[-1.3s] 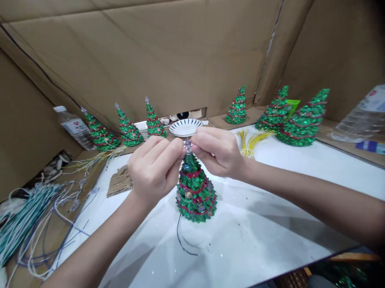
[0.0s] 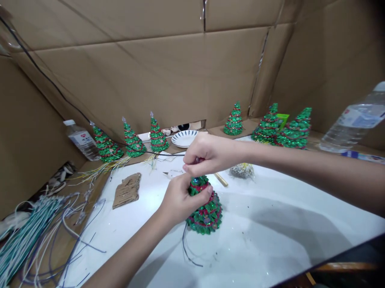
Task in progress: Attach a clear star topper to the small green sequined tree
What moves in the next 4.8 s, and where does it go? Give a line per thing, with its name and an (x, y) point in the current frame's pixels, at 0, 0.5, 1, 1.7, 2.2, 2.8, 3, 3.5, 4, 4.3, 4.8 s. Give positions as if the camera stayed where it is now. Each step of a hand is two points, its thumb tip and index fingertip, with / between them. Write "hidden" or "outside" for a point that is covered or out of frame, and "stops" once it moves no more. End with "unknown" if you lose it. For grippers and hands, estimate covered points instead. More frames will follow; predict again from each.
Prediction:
clear star topper: hidden hidden hidden hidden (210, 107) (203, 147) (202, 148) (201, 152) hidden hidden hidden
left hand: (210, 187)/(205, 187) (209, 189)/(201, 192) (207, 188)/(199, 194) (208, 189)/(199, 194) (209, 189)/(204, 190) (210, 189)/(206, 186) (210, 189)/(205, 183) (210, 189)/(205, 181) (209, 190)/(204, 187) stops
right hand: (188, 167)/(209, 165) (188, 168)/(207, 167) (192, 164)/(202, 171) (191, 164)/(207, 170) (186, 95)/(228, 102) (189, 128)/(212, 144) (189, 130)/(212, 146) (186, 133)/(207, 148) (177, 150)/(210, 153) (175, 159)/(208, 163) (176, 162)/(206, 166)

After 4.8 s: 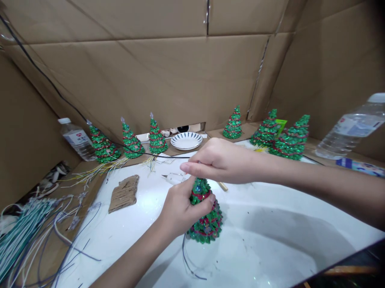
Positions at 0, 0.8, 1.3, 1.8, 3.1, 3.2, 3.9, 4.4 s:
small green sequined tree: (205, 214) (205, 211) (205, 203) (205, 199) (204, 202) stops
clear star topper: hidden (210, 143) (231, 146) hidden hidden hidden hidden hidden
right hand: (181, 168)/(211, 172) (196, 129)/(227, 148) (213, 160)/(236, 161) (199, 177)/(221, 163) (207, 171)/(205, 179) (208, 172)/(202, 178) (206, 170)/(207, 182) (209, 173)/(202, 178)

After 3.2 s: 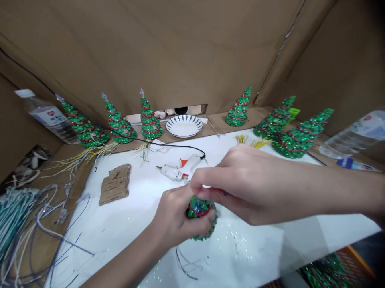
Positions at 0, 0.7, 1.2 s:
left hand: (208, 211)/(202, 209) (209, 210)/(205, 203) (208, 210)/(208, 196)
right hand: (211, 192)/(203, 195) (209, 191)/(208, 205) (212, 193)/(202, 194)

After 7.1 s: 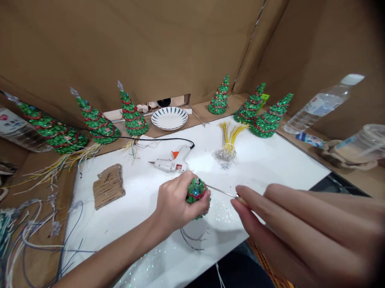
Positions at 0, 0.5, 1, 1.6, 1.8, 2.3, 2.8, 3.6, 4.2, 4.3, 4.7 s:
small green sequined tree: (197, 194) (198, 198) (199, 199) (199, 199) (199, 201) (199, 201) (199, 202) stops
wooden-handled awl: (233, 196) (231, 200) (232, 216) (235, 211) (232, 209) (232, 213) (224, 207) (222, 212) (230, 206) stops
left hand: (207, 191)/(200, 183) (208, 192)/(197, 188) (207, 190)/(197, 186) (207, 190)/(196, 187) (208, 192)/(196, 189) (207, 192)/(195, 189) (208, 191)/(195, 186) (206, 190)/(195, 182) (206, 191)/(197, 186) stops
right hand: (246, 226)/(239, 207) (245, 221)/(249, 223) (226, 223)/(224, 219) (239, 232)/(235, 226) (242, 232)/(242, 234) (244, 238)/(244, 241) (239, 236)/(235, 233) (215, 221)/(212, 207) (226, 217)/(216, 201) (227, 216)/(217, 200) (228, 215)/(220, 198)

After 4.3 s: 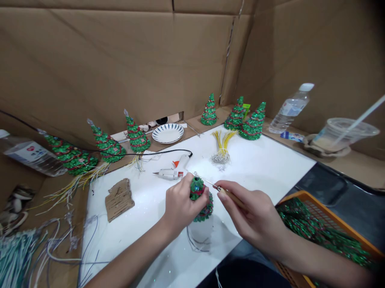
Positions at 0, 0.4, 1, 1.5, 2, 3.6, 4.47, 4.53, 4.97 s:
small green sequined tree: (202, 199) (201, 199) (201, 200) (201, 200) (191, 195) (185, 191) (186, 193) (187, 192) (185, 188)
wooden-handled awl: (223, 190) (222, 189) (235, 175) (255, 140) (238, 113) (218, 121) (198, 111) (199, 117) (215, 128)
small LED with thin dark wires: (193, 242) (193, 242) (203, 170) (206, 148) (211, 141) hidden (195, 144) stops
left hand: (205, 188)/(197, 186) (205, 188)/(196, 186) (205, 187)/(196, 188) (206, 187)/(196, 187) (197, 178)/(187, 179) (188, 173)/(179, 177) (189, 178)/(183, 179) (190, 178)/(183, 179) (192, 183)/(185, 179)
right hand: (221, 199)/(211, 188) (221, 199)/(213, 186) (234, 185)/(227, 178) (250, 151)/(242, 141) (236, 123)/(224, 120) (211, 114)/(212, 111) (201, 115)/(197, 121) (203, 120)/(197, 124) (220, 147)/(203, 131)

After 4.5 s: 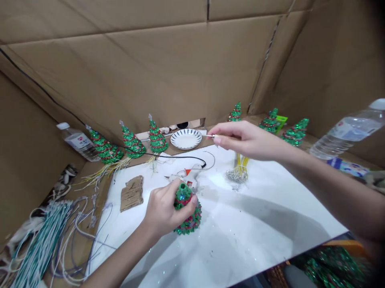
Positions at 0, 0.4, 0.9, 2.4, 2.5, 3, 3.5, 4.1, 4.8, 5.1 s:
small green sequined tree: (187, 210) (186, 205) (191, 209) (192, 210) (192, 210) (189, 210) (190, 213) (189, 214) (180, 212) (178, 211)
wooden-handled awl: (212, 136) (221, 158) hidden (189, 188) (188, 191) (194, 186) (198, 175) (199, 177) (191, 183) (186, 181)
left hand: (193, 196)/(186, 194) (194, 202)/(188, 196) (196, 208)/(188, 203) (195, 211)/(188, 201) (195, 211)/(188, 202) (193, 209)/(184, 210) (194, 211)/(186, 207) (192, 212)/(186, 207) (186, 208)/(181, 205) (184, 207)/(179, 205)
right hand: (214, 140)/(209, 142) (223, 181)/(208, 157) unknown

